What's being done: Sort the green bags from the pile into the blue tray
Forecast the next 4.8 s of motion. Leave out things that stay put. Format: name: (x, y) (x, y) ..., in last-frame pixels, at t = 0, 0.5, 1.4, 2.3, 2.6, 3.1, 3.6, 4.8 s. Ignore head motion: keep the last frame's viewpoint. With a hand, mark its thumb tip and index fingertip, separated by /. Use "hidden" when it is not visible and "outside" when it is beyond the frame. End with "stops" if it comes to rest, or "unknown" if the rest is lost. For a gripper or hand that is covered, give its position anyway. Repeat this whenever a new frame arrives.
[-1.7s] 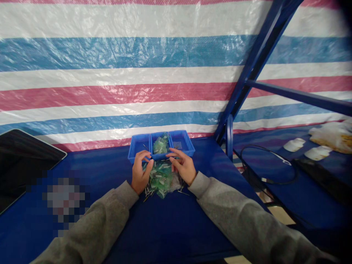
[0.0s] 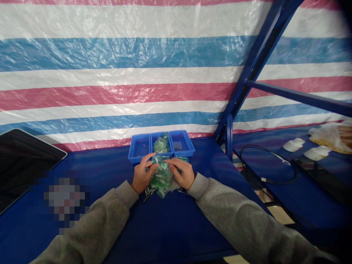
left hand: (157, 165)/(155, 156) (157, 168)/(160, 160) (157, 166)/(159, 161) (157, 165)/(158, 165) (158, 166)/(158, 165) (159, 167)/(159, 165) (160, 167)/(159, 167) (160, 168)/(161, 168)

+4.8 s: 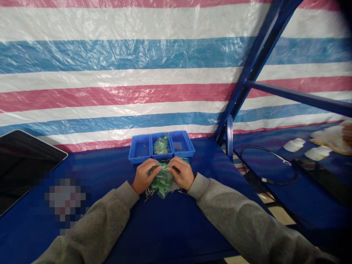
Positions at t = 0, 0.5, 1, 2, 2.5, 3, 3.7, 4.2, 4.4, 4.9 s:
left hand: (160, 169)/(161, 169) (159, 167)/(160, 168) (159, 167)/(159, 167) (159, 167)/(160, 167) (159, 166)/(160, 167) (160, 168)/(160, 167) (161, 168)/(160, 161) (160, 168)/(161, 167) stops

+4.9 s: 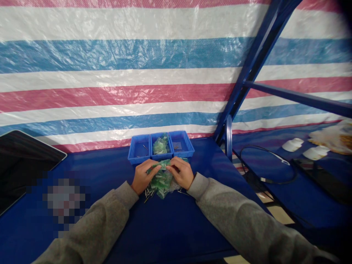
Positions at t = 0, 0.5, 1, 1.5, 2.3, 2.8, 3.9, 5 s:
small green plastic bag: (163, 167) (163, 166) (164, 158) (161, 147) hidden hidden hidden hidden
small clear bag with a metal part: hidden hidden hidden hidden (170, 169) (168, 167) (163, 165) (164, 169)
left hand: (160, 168)/(160, 168) (160, 168)/(160, 165) (156, 165)/(155, 158) (153, 162)/(152, 156) (154, 163)/(156, 161) (154, 164)/(156, 161) (159, 167)/(161, 159) (161, 170)/(162, 167)
right hand: (168, 167)/(169, 171) (168, 167)/(168, 170) (172, 163)/(170, 163) (172, 158)/(171, 149) (172, 167)/(174, 166) (172, 164)/(172, 165) (170, 164)/(166, 164) (169, 165)/(168, 172)

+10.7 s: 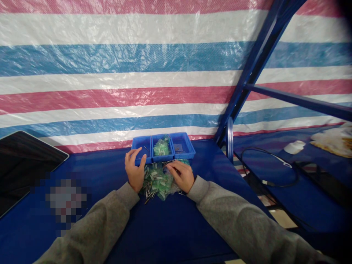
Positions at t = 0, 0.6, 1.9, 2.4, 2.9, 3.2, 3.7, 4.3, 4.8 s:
small green plastic bag: hidden (161, 174) (165, 166) (164, 166) (164, 165) (164, 166) (164, 167) (163, 168) (161, 168)
left hand: (145, 156)/(141, 149) (154, 163)/(156, 163) (162, 171)/(163, 167) (160, 168)/(159, 169) (159, 167)/(157, 173) (160, 169)/(159, 170) (160, 169)/(157, 174) (162, 170)/(162, 167) (161, 170)/(156, 159)
right hand: (170, 168)/(166, 169) (162, 182)/(161, 173) (173, 164)/(170, 164) (168, 168)/(172, 173) (168, 168)/(169, 170) (168, 168)/(172, 172) (168, 169)/(169, 171) (170, 168)/(167, 163) (166, 172)/(165, 161)

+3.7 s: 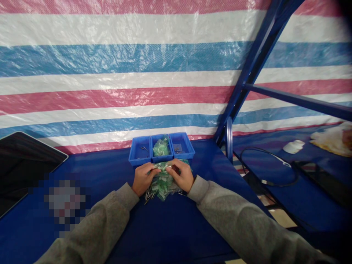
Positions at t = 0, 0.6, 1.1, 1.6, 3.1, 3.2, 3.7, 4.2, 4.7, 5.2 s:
left hand: (160, 169)/(157, 174) (162, 171)/(161, 167) (160, 170)/(155, 159) (157, 168)/(156, 160) (162, 171)/(162, 171) stops
right hand: (167, 169)/(168, 171) (170, 168)/(166, 163) (166, 172)/(165, 161) (168, 171)/(163, 165) (165, 170)/(170, 174) (166, 170)/(169, 174) (169, 169)/(168, 171) stops

